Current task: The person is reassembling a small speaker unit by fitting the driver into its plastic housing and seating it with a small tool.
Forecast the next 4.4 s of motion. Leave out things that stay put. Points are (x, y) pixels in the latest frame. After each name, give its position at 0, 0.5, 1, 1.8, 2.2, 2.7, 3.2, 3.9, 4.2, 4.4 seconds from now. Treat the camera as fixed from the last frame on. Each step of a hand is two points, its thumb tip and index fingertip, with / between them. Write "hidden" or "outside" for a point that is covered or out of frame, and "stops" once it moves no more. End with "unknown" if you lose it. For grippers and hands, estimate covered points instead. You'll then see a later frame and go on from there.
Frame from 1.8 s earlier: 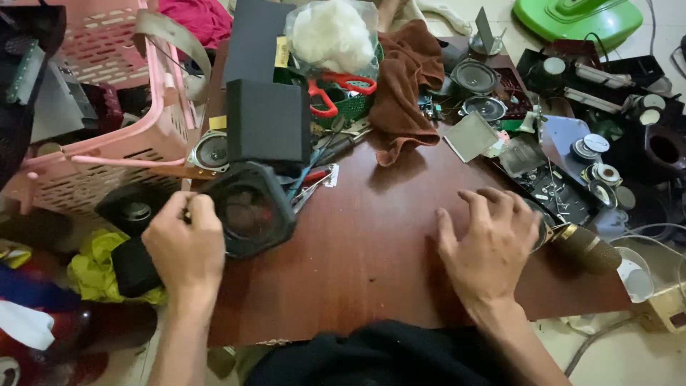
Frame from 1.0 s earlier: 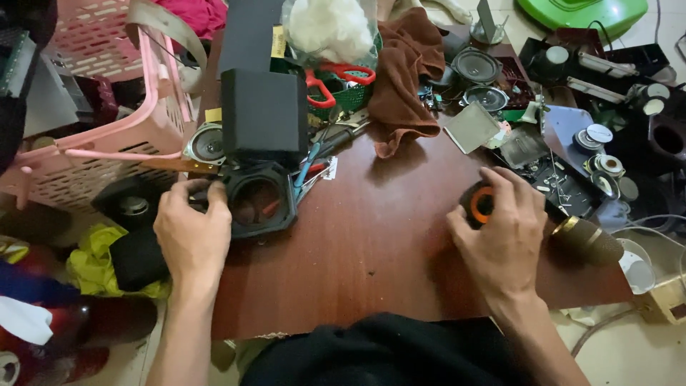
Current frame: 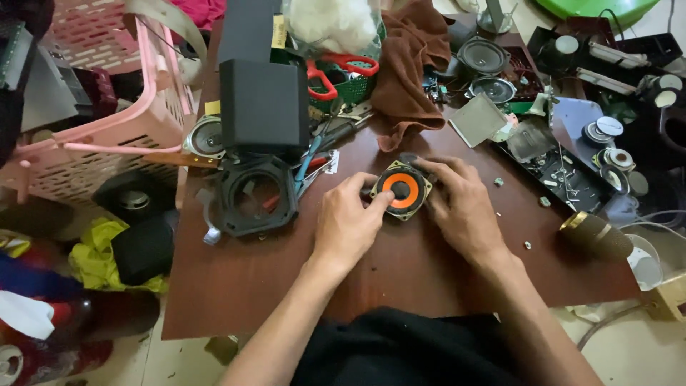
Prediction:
orange-cone speaker driver: (401, 191) (389, 191) (386, 192) (387, 188) (391, 180) (389, 181) (390, 182) (397, 179) (402, 192) (403, 191)
small round black speaker driver: (414, 163) (438, 161) (467, 176) stops
small flat dark blade: hidden (361, 173) (359, 171) (355, 167) (357, 170) (353, 177) (355, 181) (374, 186) stops
left hand: (390, 195)/(381, 186) (369, 190)/(370, 180) (366, 188)/(366, 185) (353, 185)/(366, 170) (363, 185)/(370, 167) (366, 184)/(366, 167) (368, 186)/(365, 166) (380, 192)/(388, 170) stops
right hand: (431, 191)/(416, 162) (443, 179)/(447, 176) (476, 174)/(487, 147) (407, 206)/(413, 207) (399, 192)/(417, 182) (398, 196)/(409, 191) (397, 200)/(408, 198) (406, 193)/(419, 145) (397, 215)/(397, 169) (399, 213)/(403, 170)

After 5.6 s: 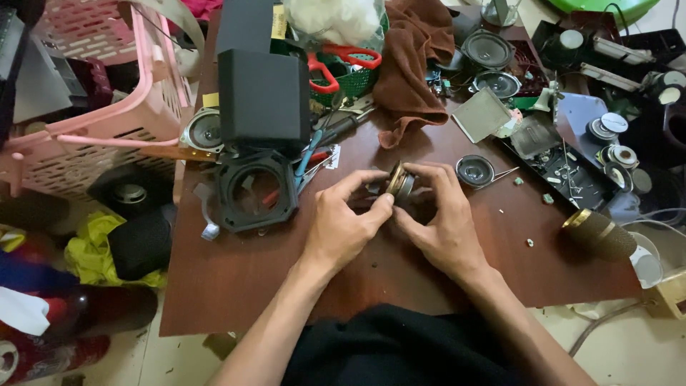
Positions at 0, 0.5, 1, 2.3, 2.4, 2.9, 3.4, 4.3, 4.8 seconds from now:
small flat dark blade: (375, 188) hidden hidden (358, 177) (358, 177) (359, 178) (358, 181) (357, 180) hidden
left hand: (394, 196)/(391, 176) (385, 193)/(390, 181) (378, 185)/(381, 174) (364, 188)/(370, 163) (367, 187)/(372, 164) (363, 186)/(371, 166) (364, 188)/(373, 168) (369, 183)/(373, 171) (382, 168)/(379, 165)
right hand: (396, 209)/(407, 164) (391, 209)/(405, 162) (396, 200)/(429, 176) (383, 183)/(397, 157) (393, 178)/(400, 159) (380, 176)/(398, 160) (387, 179)/(376, 162) (390, 177)/(396, 177) (390, 179)/(394, 179)

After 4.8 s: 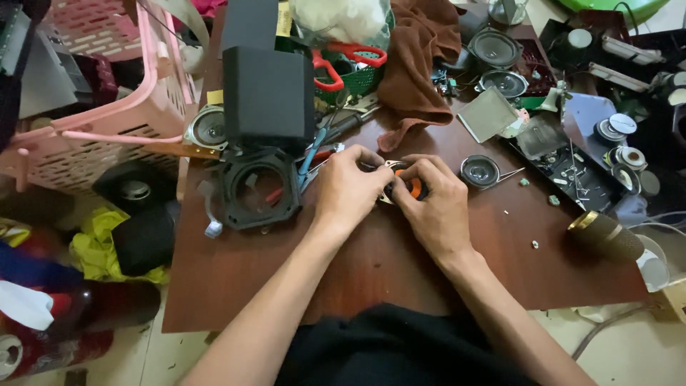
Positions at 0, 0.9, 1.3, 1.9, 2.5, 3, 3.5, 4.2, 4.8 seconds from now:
orange-cone speaker driver: (403, 182) (405, 182) (404, 182) (404, 182) (414, 190) stops
slim metal tweezers: (312, 176) (312, 176) (312, 176) (312, 176) (312, 176) (314, 187) (316, 197) (384, 242) (349, 217)
left hand: (388, 168)/(384, 165) (393, 163)/(380, 161) (371, 166)/(378, 159) (372, 169)/(379, 166) (382, 193)/(371, 218) (350, 191)/(342, 174) (362, 219)/(355, 191) (383, 202)/(387, 188) (382, 188)/(385, 170)
right hand: (395, 179)/(400, 179) (396, 176)/(402, 177) (383, 176)/(402, 175) (395, 179)/(390, 170) (405, 185)/(408, 182) stops

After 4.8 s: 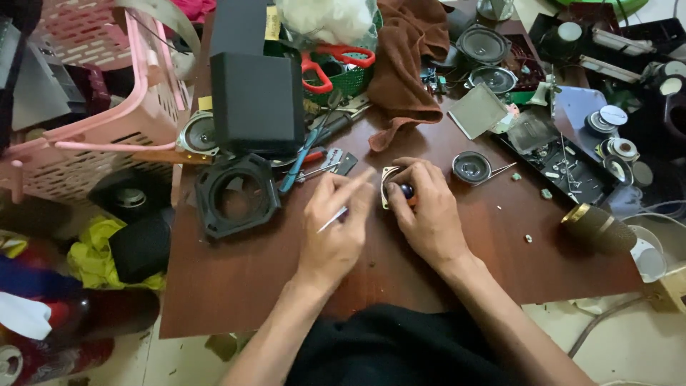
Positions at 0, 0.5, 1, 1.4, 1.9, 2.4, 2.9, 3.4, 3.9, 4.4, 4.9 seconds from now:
slim metal tweezers: (337, 217) (364, 217) (361, 221) (374, 218) (367, 212) (364, 206) (360, 205) (353, 203) (352, 204) (343, 194) (350, 184)
left hand: (369, 188)/(371, 169) (394, 200)/(388, 198) (380, 195)/(376, 199) (385, 199)/(383, 203) (383, 191)/(381, 195) (380, 190)/(378, 194) (377, 188)/(375, 192) (375, 186)/(370, 189) (373, 187)/(369, 192) (370, 185)/(365, 188) (375, 182)/(369, 181)

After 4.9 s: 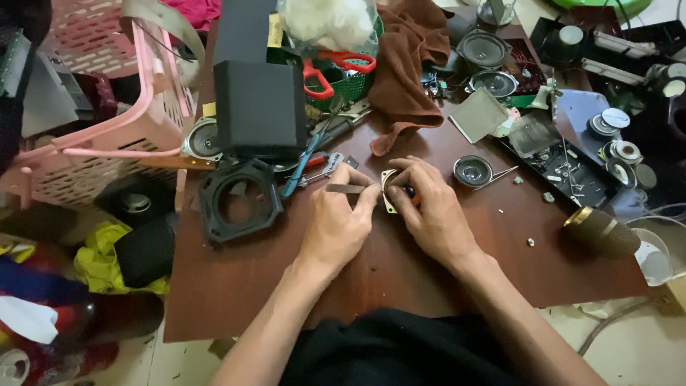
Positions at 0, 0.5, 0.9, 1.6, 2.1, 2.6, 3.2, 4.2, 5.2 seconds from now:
slim metal tweezers: (350, 189) (354, 173) (364, 173) (349, 178) (345, 207) (371, 224) (370, 225) (357, 205) (370, 224)
left hand: (376, 186)/(370, 185) (377, 177)/(376, 174) (380, 178)/(378, 178) (369, 181)/(367, 179) (365, 198)/(359, 197) (373, 214)/(373, 213) (367, 213)/(371, 212) (369, 188)/(366, 191) (369, 206)/(372, 208)

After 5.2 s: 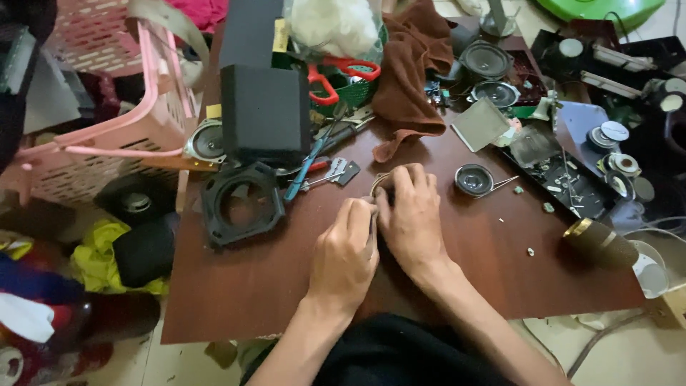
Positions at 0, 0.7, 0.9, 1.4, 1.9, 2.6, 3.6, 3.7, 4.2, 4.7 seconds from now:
slim metal tweezers: (372, 228) (370, 224) (370, 223) (368, 227) (365, 225) (359, 224) (353, 216) (352, 215) (338, 224) (332, 216)
left hand: (371, 210)/(375, 213) (368, 207)/(374, 212) (366, 210)/(372, 212) (367, 212)/(371, 215) (370, 210)/(370, 213) (367, 211)/(366, 214) (363, 205)/(361, 209) (361, 204)/(359, 207) (365, 211)/(360, 213) (360, 206)/(355, 210)
right hand: (381, 196)/(389, 191) (378, 197)/(388, 194) (379, 197)/(387, 193) (379, 197)/(388, 193) (379, 195)/(389, 192) (379, 195)/(388, 192) (374, 214)/(369, 184) (371, 225)/(369, 184) (392, 224)/(390, 171) (394, 222)/(379, 188)

